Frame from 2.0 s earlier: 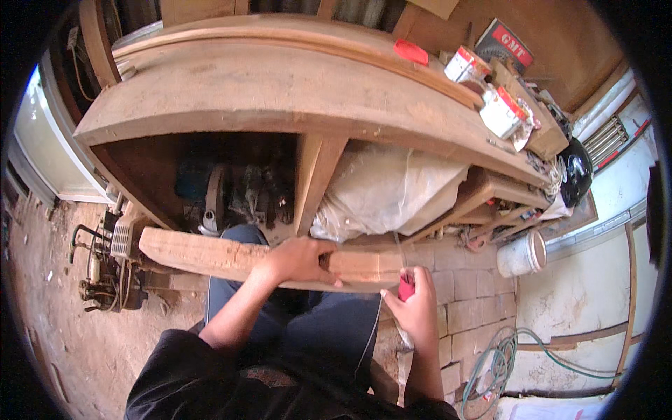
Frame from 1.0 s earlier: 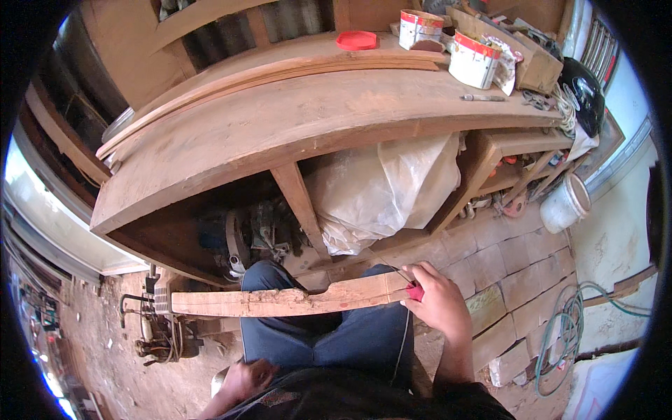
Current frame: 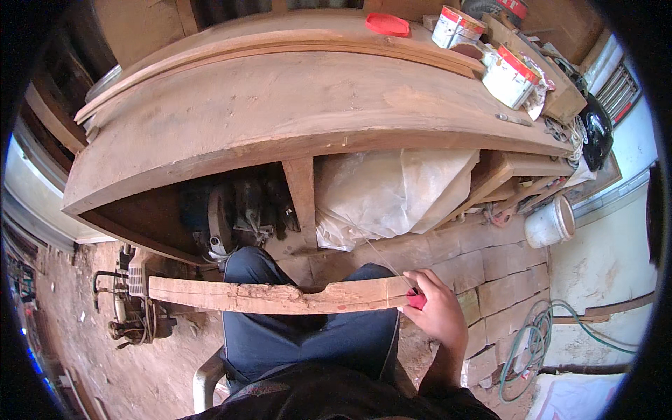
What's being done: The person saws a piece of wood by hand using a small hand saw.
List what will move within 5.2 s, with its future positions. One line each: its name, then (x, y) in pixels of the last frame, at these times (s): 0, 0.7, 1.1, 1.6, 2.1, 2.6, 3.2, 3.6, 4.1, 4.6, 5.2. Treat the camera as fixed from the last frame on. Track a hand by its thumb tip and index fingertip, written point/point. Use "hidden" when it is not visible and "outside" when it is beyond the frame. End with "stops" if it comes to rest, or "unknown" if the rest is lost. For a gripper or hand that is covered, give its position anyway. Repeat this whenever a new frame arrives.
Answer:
notched wooden beam: (278, 299) (274, 302) (276, 304) (276, 302) (280, 303) (284, 303) (281, 298) (277, 292) (272, 288) stops
small hand saw with red handle: (411, 291) (417, 288) (416, 292) (411, 291) (411, 293) (413, 295) (413, 283) (412, 276) stops
left hand: (236, 363)/(233, 363) (245, 367)/(243, 366) (241, 370)/(239, 369) (235, 371)/(233, 370) (231, 369)/(230, 368) (226, 376)/(225, 375) (332, 374)/(340, 369) (381, 396)/(388, 393) (379, 413)/(384, 410) (371, 410)/(376, 408) (379, 416)/(383, 413)

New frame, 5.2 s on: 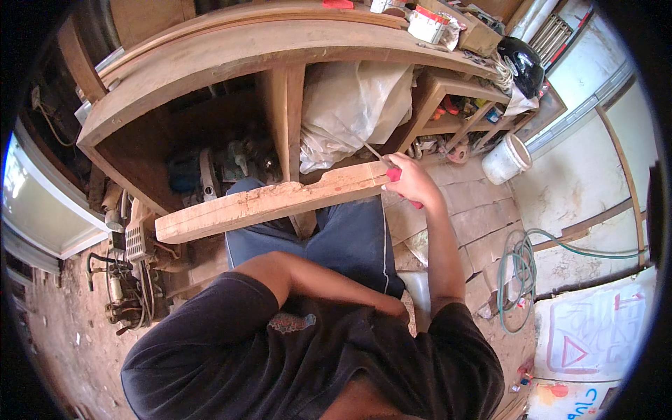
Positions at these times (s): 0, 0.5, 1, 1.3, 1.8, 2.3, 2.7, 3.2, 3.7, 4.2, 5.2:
notched wooden beam: (269, 202) (271, 202) (272, 202) (270, 202) (270, 203) (273, 209) (275, 211) (273, 207) (274, 205) (282, 199) (279, 200)
left hand: (395, 330)/(397, 328) (397, 332)/(399, 329) (401, 332)/(402, 328) (397, 332)/(398, 328) (396, 330)/(396, 326) (400, 324)/(401, 319) (382, 312)/(386, 310) (381, 317)/(384, 314) (375, 315)/(369, 310) (343, 294)/(330, 294) (317, 284)/(308, 285)

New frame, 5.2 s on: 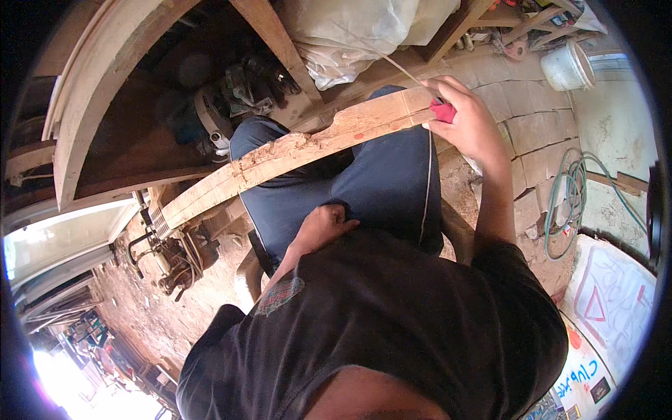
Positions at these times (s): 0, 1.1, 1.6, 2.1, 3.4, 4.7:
notched wooden beam: (286, 153) (296, 155) (294, 181) (290, 185) (283, 197) (253, 213)
small hand saw with red handle: (433, 98) (448, 114) (450, 131) (439, 108) (342, 169) (299, 151)
left hand: (353, 226)/(344, 225) (275, 207)/(247, 176) (277, 222)/(248, 198) (291, 202)/(258, 179) (299, 216)/(275, 169) (283, 217)/(271, 187)
right hand: (431, 120)/(426, 82) (446, 130)/(435, 89) (441, 150)/(435, 111) (439, 140)/(439, 100) (329, 206)/(338, 132) (458, 250)/(460, 248)

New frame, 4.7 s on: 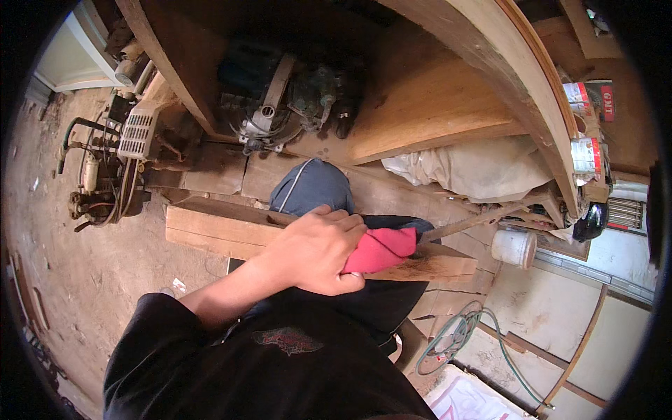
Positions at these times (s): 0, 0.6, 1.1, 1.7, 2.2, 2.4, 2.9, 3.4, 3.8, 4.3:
notched wooden beam: (310, 244) (318, 246) (353, 259) (344, 258) (346, 250) (342, 245) (343, 240) (347, 246) (355, 243) (356, 230)
small hand saw with red handle: (418, 238) (410, 246) (396, 234) (392, 223) (399, 218) (399, 213) (400, 207) (403, 214) (405, 203) (404, 199)
left hand: (353, 272)/(351, 236) (347, 281)/(350, 238) (338, 269)/(347, 230) (338, 263)/(343, 234) (351, 254)/(349, 225) (348, 249)/(346, 220) (353, 241)/(352, 209) (356, 247)/(358, 208) (357, 237)/(357, 202) (361, 228)/(368, 187)
right hand: (392, 341)/(393, 340) (386, 353)/(388, 350) (377, 359)/(381, 354) (372, 352)/(378, 346) (368, 340)/(371, 330) (366, 343)/(367, 333) (364, 334)/(362, 324) (348, 330)/(345, 325) (338, 330)/(342, 326) (377, 233)/(400, 202)

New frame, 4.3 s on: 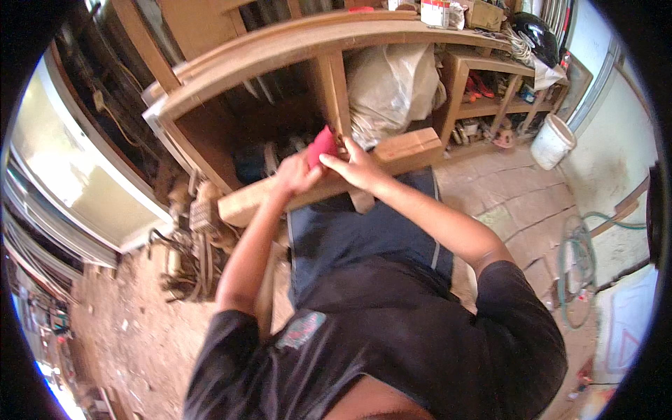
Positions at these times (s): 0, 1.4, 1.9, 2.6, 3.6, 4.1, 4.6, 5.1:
notched wooden beam: (331, 176) (324, 184) (321, 183) (316, 184) (318, 181) (315, 163) (317, 164) (322, 177)
small hand saw with red handle: (328, 134) (423, 177) (424, 179) (418, 178) (417, 169) (459, 129) (451, 136) (443, 167)
left hand: (323, 167)/(317, 151) (323, 200)/(301, 178) (382, 182)/(365, 147) (394, 184)/(377, 160) (391, 180)/(373, 155) (360, 132)/(337, 113) (370, 140)/(346, 116) (387, 169)/(363, 147)
right hand: (323, 156)/(331, 139) (421, 187)/(418, 190) (421, 189)/(423, 192) (417, 187)/(418, 160) (417, 176)/(417, 150) (466, 138)/(459, 114) (456, 146)/(451, 117) (436, 184)/(440, 148)

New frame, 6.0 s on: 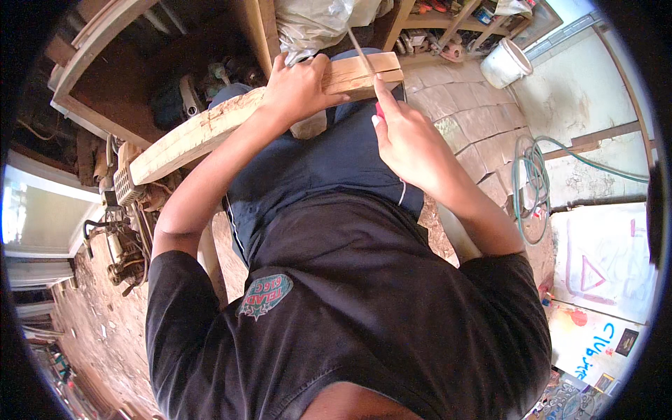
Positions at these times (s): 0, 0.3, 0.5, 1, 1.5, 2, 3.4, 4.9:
small hand saw with red handle: (378, 89) (377, 84) (371, 81) (379, 90) (375, 82) (371, 71) (384, 91) (397, 88)
right hand: (380, 120)/(383, 80) (376, 114)/(382, 75) (374, 115)/(380, 75) (380, 117)/(382, 77) (377, 111)/(384, 72) (374, 101)/(380, 66) (380, 122)/(385, 73) (404, 129)/(408, 85)

